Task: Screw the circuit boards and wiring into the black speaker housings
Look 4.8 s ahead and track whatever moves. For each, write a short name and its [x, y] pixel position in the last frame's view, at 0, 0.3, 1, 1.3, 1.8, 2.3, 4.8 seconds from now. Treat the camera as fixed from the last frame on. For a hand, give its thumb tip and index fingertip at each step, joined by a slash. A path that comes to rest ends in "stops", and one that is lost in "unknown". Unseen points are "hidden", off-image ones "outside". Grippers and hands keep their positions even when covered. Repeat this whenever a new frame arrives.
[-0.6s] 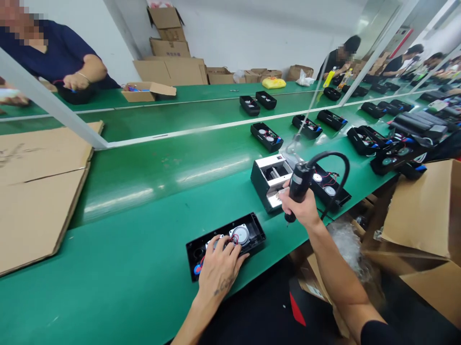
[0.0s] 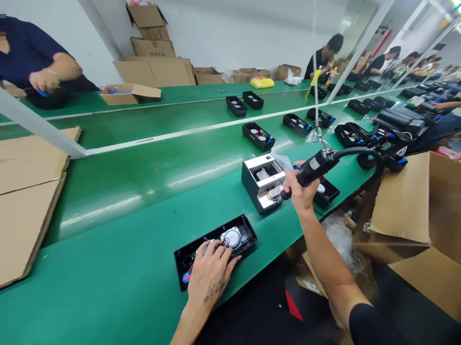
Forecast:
black electric screwdriver: [310, 172] [303, 171] [288, 174] [295, 198] [273, 218] [273, 223] [275, 194]
right hand: [288, 169]/[292, 165] [282, 170]/[287, 167] [270, 181]/[276, 176] [272, 205]/[274, 194] [245, 227]/[249, 216] [242, 232]/[248, 222] unknown

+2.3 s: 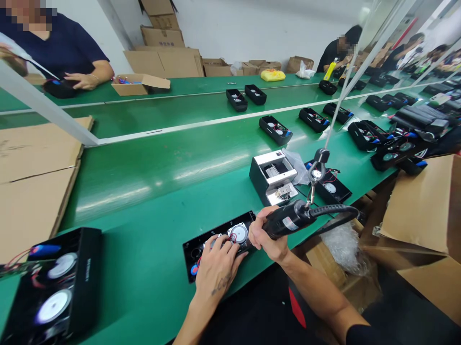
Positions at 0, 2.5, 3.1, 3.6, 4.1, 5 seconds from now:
black electric screwdriver: [284, 221] [284, 192] stops
black speaker housing: [222, 245] hidden [187, 161] stops
black speaker housing: [56, 286] hidden outside [80, 295] [217, 257] [222, 261]

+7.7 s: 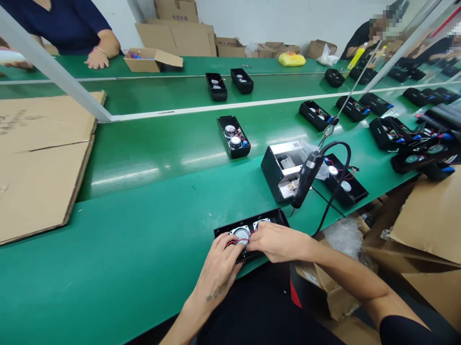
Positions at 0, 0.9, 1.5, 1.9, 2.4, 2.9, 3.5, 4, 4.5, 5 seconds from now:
black electric screwdriver: [306, 179] [306, 179] [306, 179] [306, 179] [306, 179] [324, 184] [315, 181] [307, 241] [284, 240] [281, 257]
black speaker housing: [251, 235] [247, 223] [248, 222] [249, 223] [250, 232] stops
left hand: [240, 254]/[247, 246] [241, 232]/[235, 217] [240, 232]/[233, 214] [239, 233]/[230, 217] [238, 248]/[241, 241] [240, 251]/[246, 251] [241, 245]/[245, 239] [243, 249]/[248, 242] [242, 250]/[246, 245] [245, 253]/[246, 254]
right hand: [261, 247]/[255, 253] [247, 233]/[241, 222] [242, 236]/[240, 222] [243, 236]/[236, 221] [309, 190]/[316, 177] [313, 185]/[314, 180] [298, 185]/[302, 181] [261, 251]/[269, 232] [244, 250]/[254, 235] [238, 265]/[249, 252]

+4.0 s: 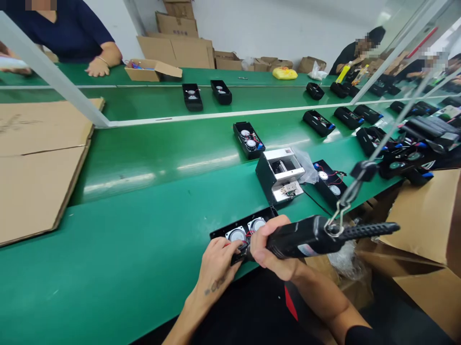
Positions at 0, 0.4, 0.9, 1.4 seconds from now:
black electric screwdriver: [295, 240] [274, 240] [272, 257] hidden
left hand: [237, 252]/[241, 245] [236, 253]/[240, 249] [239, 256]/[239, 258] [228, 258]/[228, 251]
right hand: [253, 250]/[260, 232] [237, 249]/[246, 235] [231, 264]/[242, 253] unknown

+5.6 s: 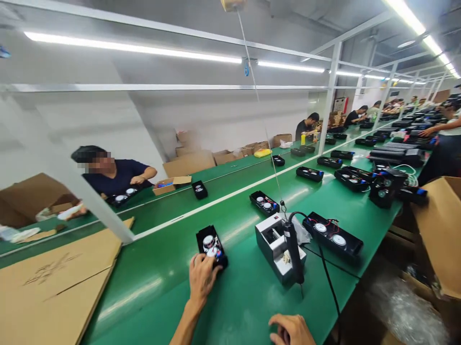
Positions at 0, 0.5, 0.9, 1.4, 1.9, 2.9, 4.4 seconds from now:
black speaker housing: [211, 248] [204, 237] stops
black speaker housing: hidden outside outside outside outside outside [248, 327]
left hand: [214, 262]/[215, 265] [157, 332]/[161, 321] unknown

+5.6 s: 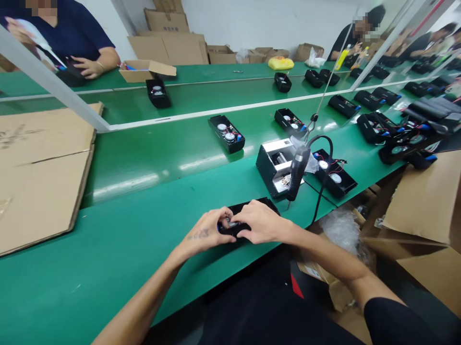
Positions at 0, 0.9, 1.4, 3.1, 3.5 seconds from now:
black electric screwdriver: [297, 173] [341, 160] [310, 177] [285, 210] [327, 181]
left hand: [234, 241]/[231, 223] [237, 240]/[238, 238] [241, 238]/[241, 231] [243, 236]/[246, 231] [242, 237]/[244, 239]
right hand: [239, 234]/[232, 220] [314, 158]/[318, 153] [287, 186]/[288, 174] [248, 224]/[252, 212] [307, 176]/[308, 169]

